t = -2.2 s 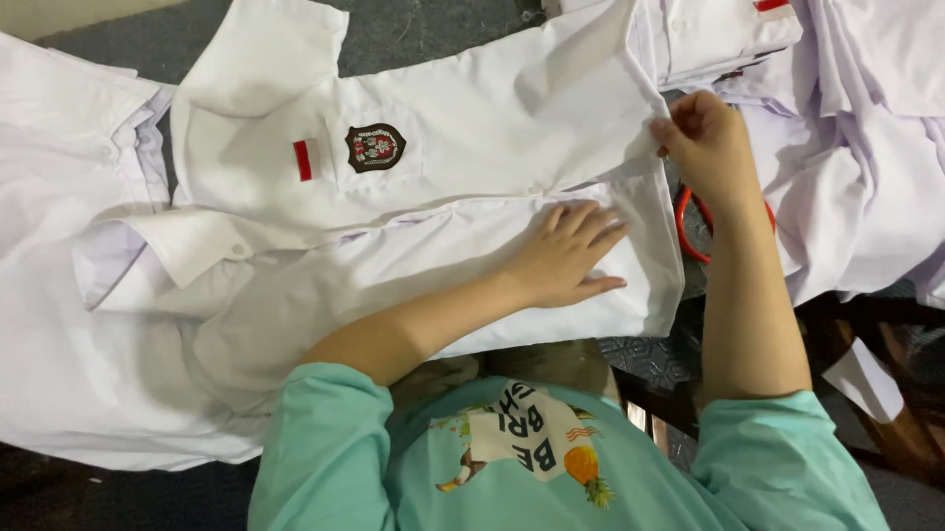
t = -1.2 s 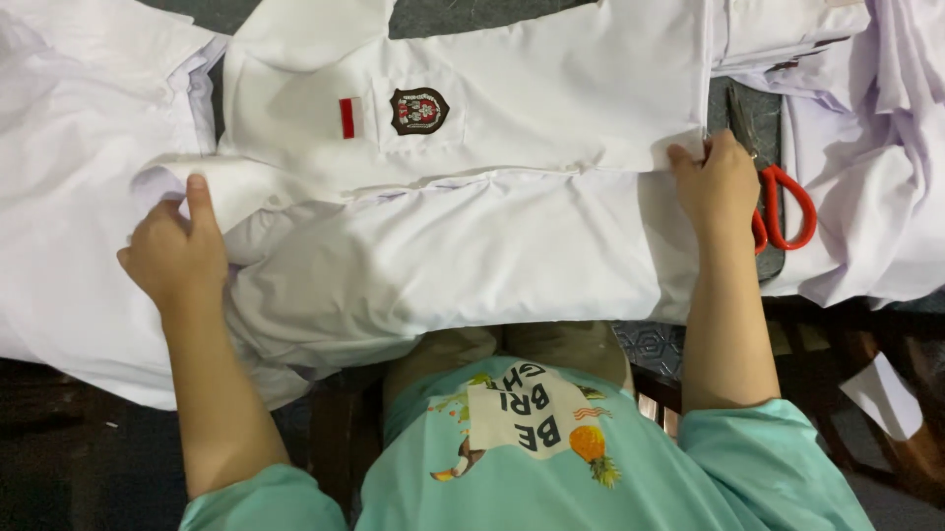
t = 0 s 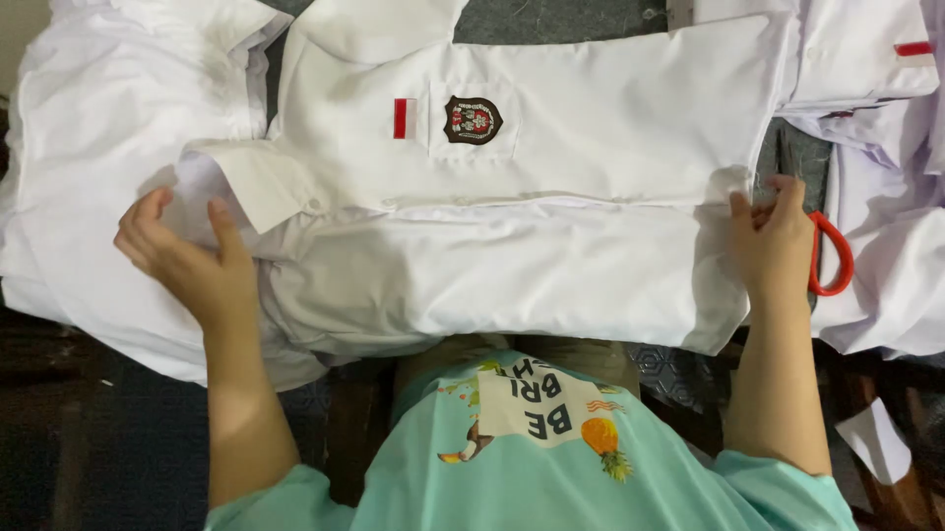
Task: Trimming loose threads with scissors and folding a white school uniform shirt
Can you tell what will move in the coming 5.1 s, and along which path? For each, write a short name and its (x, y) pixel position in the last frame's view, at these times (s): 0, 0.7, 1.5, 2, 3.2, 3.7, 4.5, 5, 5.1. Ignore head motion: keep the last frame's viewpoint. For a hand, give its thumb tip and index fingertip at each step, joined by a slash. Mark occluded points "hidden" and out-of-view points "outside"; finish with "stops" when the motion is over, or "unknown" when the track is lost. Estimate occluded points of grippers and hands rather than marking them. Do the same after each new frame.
left hand: (209, 200)/(166, 197) (269, 289)/(244, 296) (536, 208)/(545, 197) (540, 209)/(545, 199) (417, 256)/(377, 209) (437, 312)/(419, 259) (312, 327)/(284, 326) (301, 327)/(312, 343) (303, 328)/(312, 338)
right hand: (741, 197)/(767, 185) (735, 288)/(757, 263) (547, 264)/(538, 220) (537, 256)/(548, 216) (545, 248)/(557, 199) (533, 235)/(543, 185) (431, 42)/(463, 38) (420, 25)/(436, 1) (420, 25)/outside

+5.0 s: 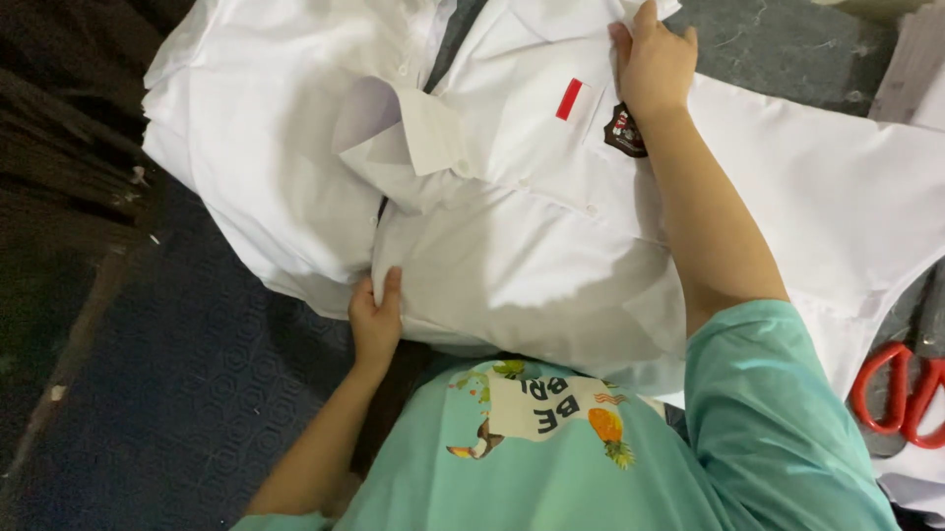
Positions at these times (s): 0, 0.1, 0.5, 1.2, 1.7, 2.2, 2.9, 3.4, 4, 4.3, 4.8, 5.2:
white school uniform shirt with badge: (613, 221) (612, 222) (605, 220) (612, 220) (615, 222) (620, 213) (629, 224) (624, 232) (627, 230) (630, 227) stops
left hand: (394, 273)/(395, 291) (394, 274)/(396, 286) (376, 263)/(380, 265) (379, 247)/(380, 246) (384, 242)/(378, 247) (384, 194)/(360, 150) (423, 183)/(424, 176) (401, 164)/(400, 137) (405, 158)/(404, 159) (410, 169)/(411, 160) (436, 173)/(430, 165) (456, 168)/(447, 166)
right hand: (620, 25)/(647, 6) (620, 24)/outside outside unknown

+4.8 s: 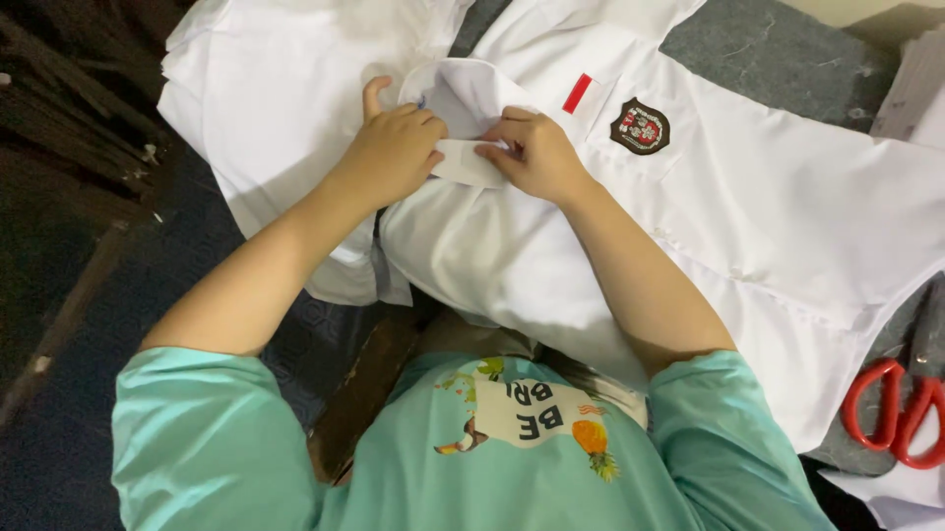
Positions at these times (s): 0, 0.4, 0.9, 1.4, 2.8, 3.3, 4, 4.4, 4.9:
left hand: (439, 157)/(434, 149) (459, 153)/(450, 151) (453, 126)/(444, 93) (480, 172)/(485, 122) (469, 142)/(466, 157) (475, 101)/(469, 123) (441, 92)/(423, 124) (436, 94)/(413, 122) (477, 142)/(470, 111)
right hand: (479, 146)/(486, 149) (485, 154)/(498, 161) (501, 162)/(512, 168) (554, 134)/(546, 98) (545, 127)/(542, 133) (533, 147)/(555, 139) (530, 108)/(538, 115) (531, 111)/(533, 98) (528, 95)/(534, 85)

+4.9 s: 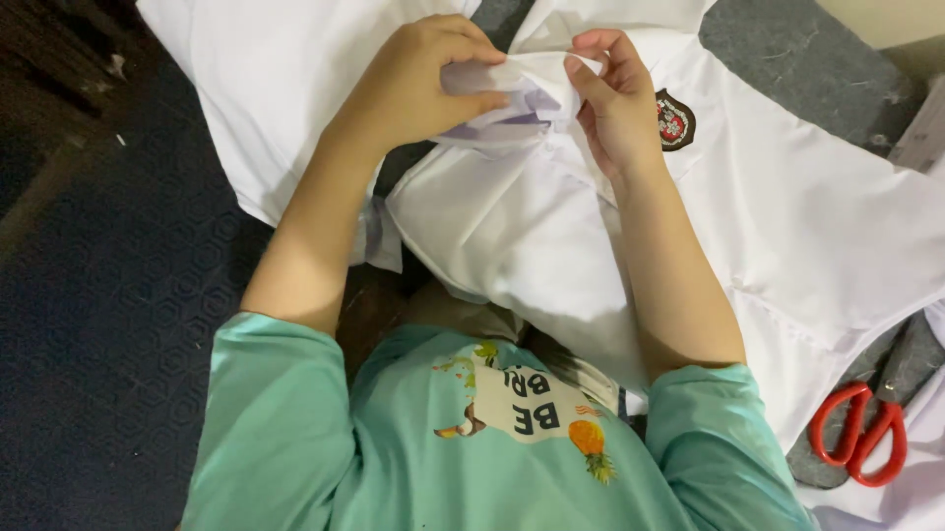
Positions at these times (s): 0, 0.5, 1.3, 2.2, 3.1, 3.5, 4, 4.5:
left hand: (509, 100)/(507, 64) (487, 80)/(480, 52) (495, 71)/(500, 64) (510, 135)/(511, 120) (443, 99)/(447, 116) (442, 104)/(456, 111) (426, 59)/(448, 73) (470, 106)/(444, 43)
right hand: (569, 58)/(578, 47) (517, 106)/(553, 79) (530, 91)/(543, 103) (550, 107)/(568, 118) (526, 136)/(538, 120) (494, 132)/(502, 129) (482, 143)/(504, 162) (520, 91)/(536, 61)

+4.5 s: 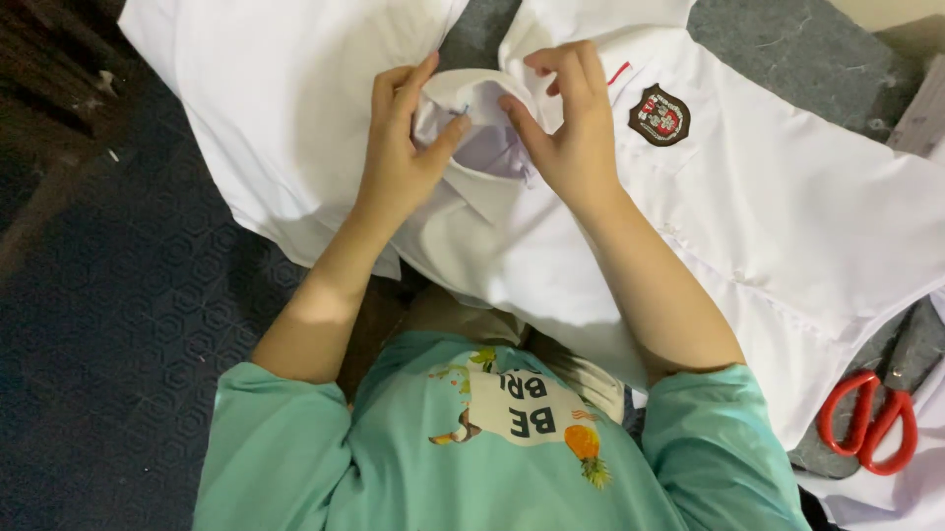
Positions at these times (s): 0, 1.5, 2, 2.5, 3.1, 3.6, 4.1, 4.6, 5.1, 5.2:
white school uniform shirt with badge: (642, 224) (645, 221) (639, 218) (636, 213) (638, 217) (638, 221) (631, 224) (629, 215) (624, 207) (623, 205)
left hand: (458, 117)/(428, 55) (419, 80)/(456, 69) (427, 50)/(444, 9) (401, 26)/outside (410, 104)/(413, 88) (391, 88)/(379, 84) (434, 51)/(425, 43) (438, 14)/(426, 18) outside outside
right hand: (507, 100)/(521, 71) (499, 111)/(539, 57) (493, 158)/(475, 81) (475, 140)/(474, 90) (477, 116)/(466, 102) (478, 122)/(484, 95) (464, 134)/(466, 85) (450, 146)/(462, 82) (465, 131)/(466, 82) (465, 131)/(465, 83)

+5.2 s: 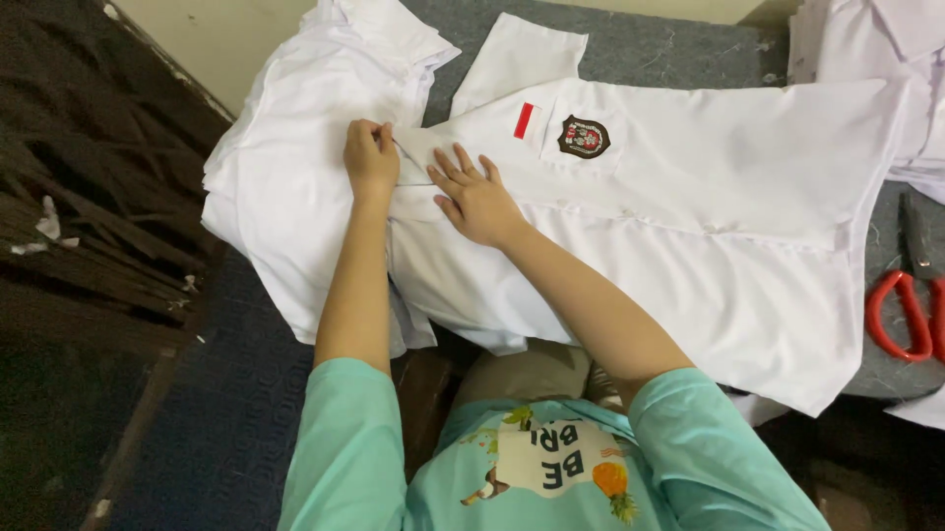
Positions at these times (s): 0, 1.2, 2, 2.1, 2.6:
left hand: (386, 125)/(379, 130) (434, 219)/(415, 179) (401, 134)/(395, 135) (398, 140)/(391, 131) (387, 137)/(389, 126)
right hand: (438, 200)/(427, 169) (446, 198)/(447, 189) (441, 206)/(430, 173) stops

